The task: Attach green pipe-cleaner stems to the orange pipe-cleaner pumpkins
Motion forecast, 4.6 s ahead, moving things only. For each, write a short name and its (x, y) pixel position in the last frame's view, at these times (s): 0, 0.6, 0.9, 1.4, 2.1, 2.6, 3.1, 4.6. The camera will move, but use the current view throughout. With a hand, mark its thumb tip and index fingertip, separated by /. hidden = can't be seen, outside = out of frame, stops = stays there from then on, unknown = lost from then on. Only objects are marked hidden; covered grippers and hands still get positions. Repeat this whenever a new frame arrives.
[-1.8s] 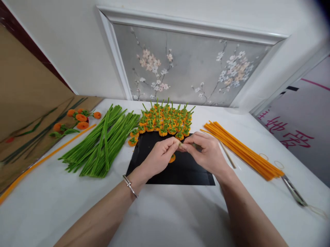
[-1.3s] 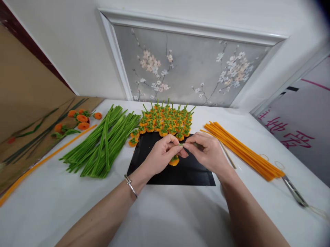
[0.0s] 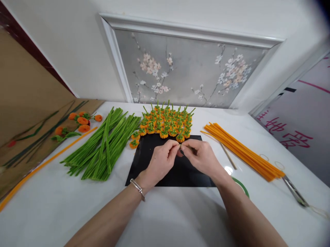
orange pipe-cleaner pumpkin with green stem: hidden hidden (170, 157) (173, 151) (174, 157) (177, 143) (181, 131) (193, 136)
left hand: (179, 147)/(181, 151) (177, 148)/(180, 152) (175, 140)/(175, 145) (173, 138)/(176, 140) (176, 139)/(181, 143) (164, 130)/(172, 144) (173, 138)/(170, 148) (183, 147)/(192, 157)
right hand: (184, 148)/(183, 155) (185, 143)/(183, 149) (186, 140)/(184, 147) (185, 145)/(184, 145) (176, 150)/(173, 155) (188, 144)/(184, 144) (186, 143)/(183, 139) (187, 146)/(185, 154)

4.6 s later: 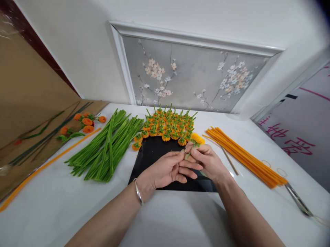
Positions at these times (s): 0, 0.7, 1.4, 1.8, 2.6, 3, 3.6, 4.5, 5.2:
orange pipe-cleaner pumpkin with green stem: (196, 140) (192, 139) (192, 142) (193, 144) (198, 140) (197, 140) (195, 146) (188, 138) (177, 149)
left hand: (186, 150)/(195, 161) (191, 159)/(189, 161) (192, 156)/(183, 160) (193, 159)/(191, 161) (192, 165)/(190, 162) (191, 162)/(189, 162) (192, 158)/(189, 162) (189, 157)/(190, 161) (177, 154)/(183, 154)
right hand: (191, 150)/(188, 158) (187, 151)/(181, 154) (183, 150)/(184, 154) (185, 152)/(185, 157) (190, 148)/(190, 151) (189, 150)/(187, 153) (184, 154)/(181, 152) (182, 149)/(183, 154) (178, 156)/(181, 164)

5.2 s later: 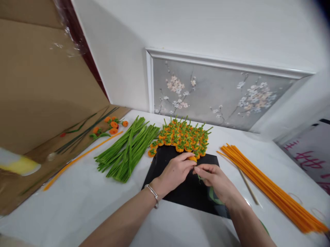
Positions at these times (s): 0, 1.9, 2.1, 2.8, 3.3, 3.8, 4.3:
orange pipe-cleaner pumpkin with green stem: (192, 160) (163, 150) stops
orange pipe-cleaner pumpkin with green stem: (179, 148) (179, 148) (179, 148) (179, 148) (179, 148) (180, 145) (185, 154)
left hand: (192, 165)/(199, 166) (160, 146)/(164, 148) (159, 144)/(164, 142) (204, 165)/(197, 163) (197, 164)/(195, 164) (181, 143)/(182, 141) (187, 149)/(187, 150)
right hand: (195, 167)/(196, 176) (199, 159)/(193, 166) (207, 154)/(195, 160) (202, 159)/(195, 160) (200, 166)/(201, 173) (205, 157)/(206, 165) (204, 157)/(203, 163)

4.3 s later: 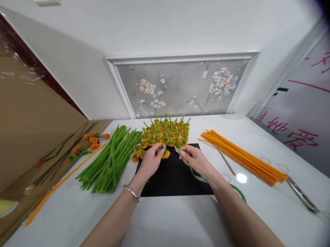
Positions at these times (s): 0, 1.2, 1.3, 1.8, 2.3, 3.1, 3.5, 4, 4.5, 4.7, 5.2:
orange pipe-cleaner pumpkin with green stem: (166, 153) (169, 167) (168, 167) (169, 168) (168, 168) (167, 165) (168, 167) (172, 170) (171, 172) stops
left hand: (165, 148)/(167, 149) (171, 169)/(171, 162) (171, 171)/(169, 163) (169, 171)/(167, 159) (170, 169)/(169, 167) (169, 169)/(171, 166) (171, 171)/(172, 164) (168, 168)/(174, 168) stops
right hand: (180, 152)/(181, 157) (177, 154)/(172, 156) (175, 157)/(171, 159) (175, 163)/(170, 167) (175, 163)/(171, 167) (171, 165)/(172, 164) (175, 164)/(171, 167) (177, 168)/(174, 171) (176, 168)/(173, 172) (175, 168)/(173, 172) (172, 168)/(170, 172)

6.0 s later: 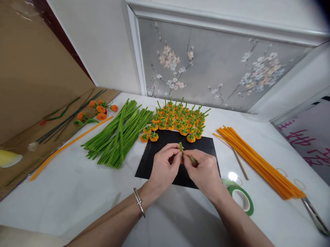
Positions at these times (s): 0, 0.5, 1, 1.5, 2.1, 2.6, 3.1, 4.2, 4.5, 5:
orange pipe-cleaner pumpkin with green stem: (181, 155) (183, 150) (179, 167) (179, 161) (178, 159) (178, 158) (178, 161) (177, 162) (184, 171) (184, 170)
roll of green floral tape: (240, 200) (240, 200) (240, 200) (240, 200) (240, 200) (240, 200) (240, 200) (240, 200) (240, 200) (233, 201)
left hand: (181, 153)/(186, 156) (182, 154)/(190, 151) (183, 160)/(188, 154) (182, 151)/(181, 158) (180, 149)/(180, 153) (180, 149)/(181, 149) (182, 151)/(180, 153) (185, 160)/(183, 151) (188, 166)/(187, 159) (188, 165)/(186, 157)
right hand: (188, 156)/(181, 157) (189, 154)/(183, 155) (184, 161)/(182, 167) (184, 156)/(185, 161) (186, 155)/(188, 160) (184, 156)/(187, 163) (185, 156)/(187, 162) (186, 156)/(190, 165) (186, 156)/(187, 165) (190, 164)/(189, 172)

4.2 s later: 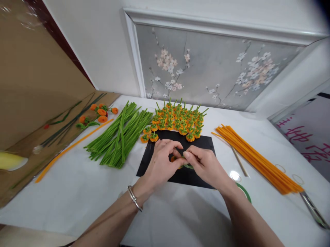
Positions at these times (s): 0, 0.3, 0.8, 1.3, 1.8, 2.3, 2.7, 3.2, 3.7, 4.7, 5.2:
orange pipe-cleaner pumpkin with green stem: (176, 161) (184, 169) (184, 169) (186, 167) (182, 172) (182, 171) (182, 167) (182, 162) (178, 151) (181, 164) (182, 159)
roll of green floral tape: (241, 194) (241, 194) (230, 196) (227, 193) stops
left hand: (184, 158)/(182, 150) (187, 164)/(186, 157) (187, 164)/(185, 155) (187, 161)/(185, 161) (186, 162)/(183, 164) (184, 158)/(182, 164) (182, 150)/(184, 156) (186, 159)/(185, 158) (176, 153)/(181, 157) (184, 158)/(185, 158) (181, 157)/(182, 159)
right hand: (185, 154)/(189, 163) (185, 154)/(186, 163) (189, 162)/(189, 170) (191, 159)/(191, 167) (188, 167)/(185, 170) (183, 164)/(184, 169) (185, 162)/(187, 167) (187, 157)/(187, 163) (182, 155)/(180, 157) (186, 155)/(184, 160) (186, 154)/(185, 159)

